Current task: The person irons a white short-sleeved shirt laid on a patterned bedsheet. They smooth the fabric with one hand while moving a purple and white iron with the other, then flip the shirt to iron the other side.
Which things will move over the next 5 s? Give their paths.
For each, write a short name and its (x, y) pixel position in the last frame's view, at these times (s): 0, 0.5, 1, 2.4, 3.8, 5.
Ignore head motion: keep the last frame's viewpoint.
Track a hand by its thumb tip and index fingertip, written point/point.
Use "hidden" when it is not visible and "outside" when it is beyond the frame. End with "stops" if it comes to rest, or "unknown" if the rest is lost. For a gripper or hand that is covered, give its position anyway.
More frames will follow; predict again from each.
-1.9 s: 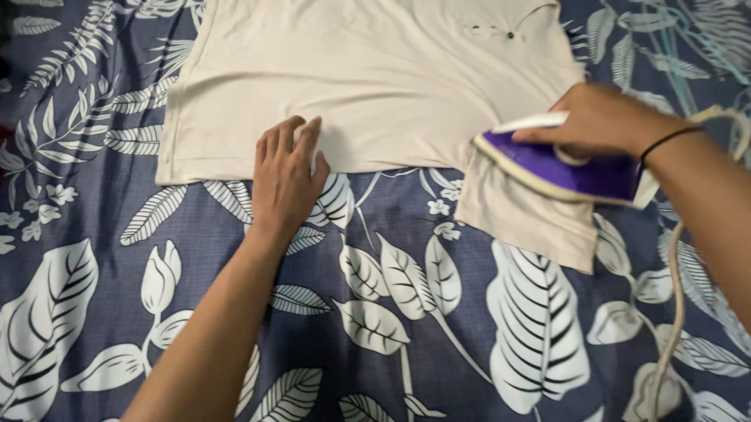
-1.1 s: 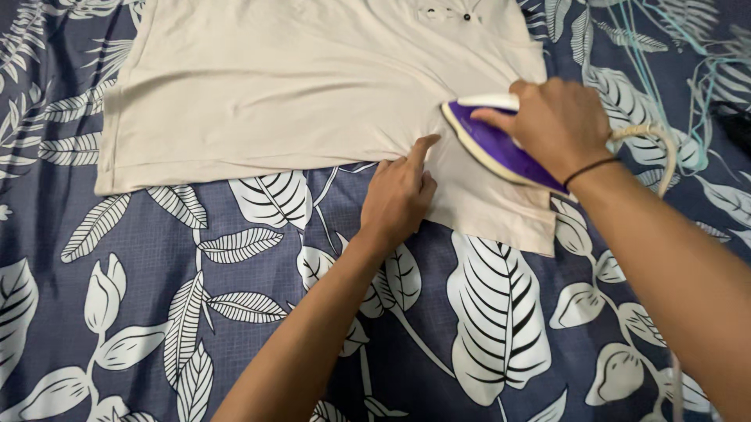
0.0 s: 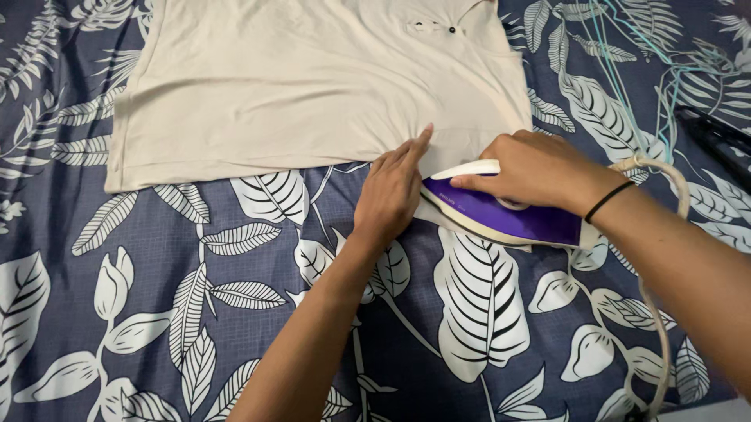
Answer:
purple and white iron: (507, 209) (629, 58) (632, 72) (582, 84) stops
white short-sleeved shirt: (323, 88) (323, 88) (323, 88) (323, 88) (305, 122) (329, 125)
left hand: (416, 171)/(425, 125) (422, 175)/(425, 131) (423, 175)/(423, 133) (202, 166)/(170, 138) (54, 250)/(46, 225) (132, 92)/(150, 93)
right hand: (459, 185)/(493, 184) (648, 38)/(658, 29) (655, 73)/(668, 70) (486, 170)/(534, 130) (622, 272)/(597, 264) (482, 70)/(480, 78)

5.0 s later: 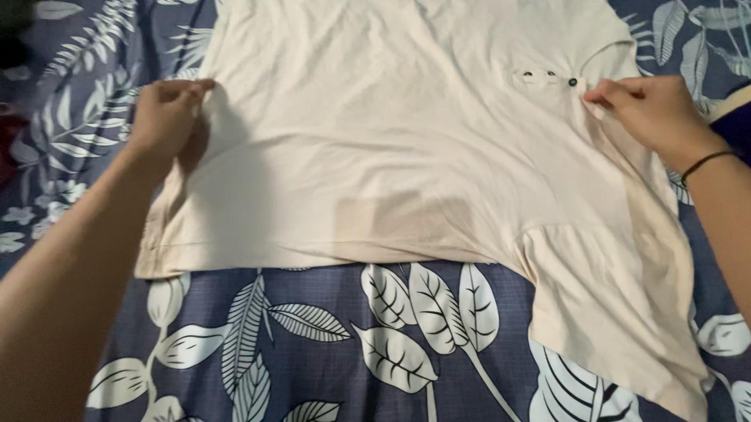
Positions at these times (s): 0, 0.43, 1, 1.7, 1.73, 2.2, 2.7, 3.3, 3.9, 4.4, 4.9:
left hand: (196, 87)/(213, 87) (200, 91)/(217, 89) (209, 113)/(216, 94) (190, 107)/(187, 84) (191, 108)/(187, 82) (396, 163)/(394, 120) (398, 166)/(396, 123) (401, 167)/(402, 126) (405, 171)/(408, 137) (637, 287)/(646, 250) (684, 307)/(685, 289)
right hand: (598, 89)/(591, 98) (586, 91)/(577, 99) (587, 100)/(579, 106) (582, 102)/(581, 89) (576, 104)/(581, 88) (432, 184)/(432, 135) (628, 145)/(647, 121) (633, 121)/(639, 106) (626, 143)/(646, 124) (642, 136)/(643, 99) (642, 117)/(641, 97)

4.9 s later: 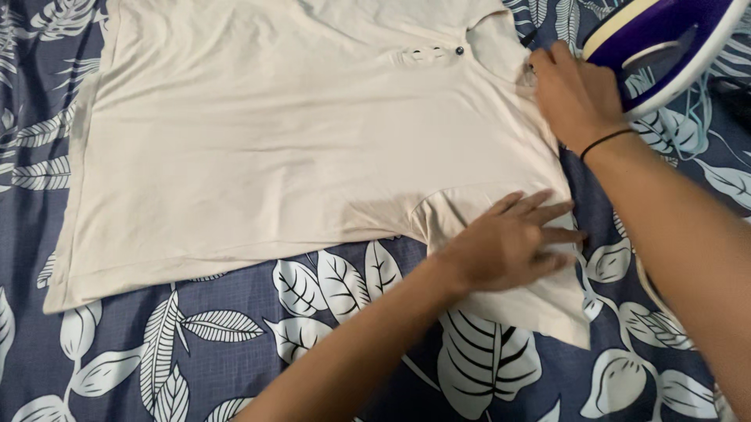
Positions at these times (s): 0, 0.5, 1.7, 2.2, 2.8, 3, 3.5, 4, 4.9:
purple and white iron: (657, 53) (657, 53) (551, 117) (513, 166) (528, 124) (532, 149) (519, 170) (512, 119) (485, 170)
left hand: (580, 254)/(582, 237) (436, 170)/(434, 134) (416, 166)/(412, 116) (422, 171)/(414, 126) (423, 171)/(415, 125) (424, 172)/(414, 122) (425, 172)/(416, 127) (424, 172)/(417, 127) (419, 172)/(403, 116)
right hand: (539, 82)/(536, 63) (459, 165)/(467, 117) (524, 98)/(573, 89) (476, 135)/(525, 120) (495, 82)/(541, 78) (487, 119)/(533, 117) (481, 144)/(528, 123) (487, 81)/(532, 77) (443, 146)/(484, 121)

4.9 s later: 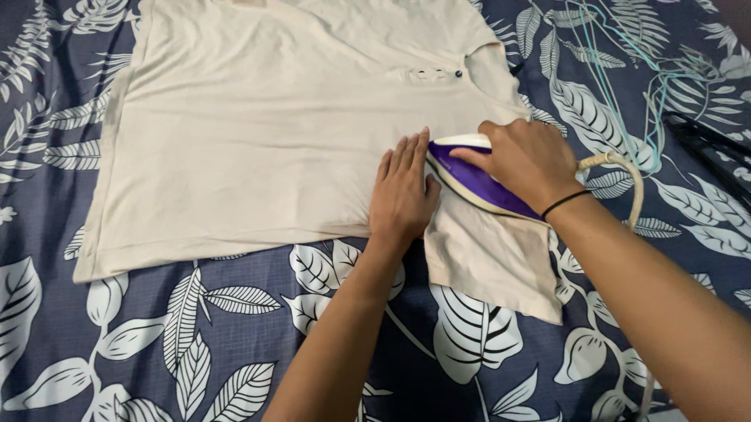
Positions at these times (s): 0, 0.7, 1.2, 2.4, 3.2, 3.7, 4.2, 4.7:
purple and white iron: (487, 178) (484, 134) (484, 181) (464, 164) (442, 146) (493, 128) (522, 155) (438, 166)
left hand: (431, 178)/(421, 129) (429, 177)/(423, 143) (389, 174)/(388, 144) (379, 176)/(374, 136) (379, 177)/(376, 140) (378, 177)/(377, 140) (377, 178)/(375, 139) (374, 179)/(365, 131)
right hand: (455, 155)/(489, 137) (457, 102)/(495, 104) (446, 160)/(479, 152) (428, 143)/(462, 141) (412, 121)/(448, 103) (470, 98)/(514, 94) (487, 133)/(522, 132) (402, 150)/(437, 142)

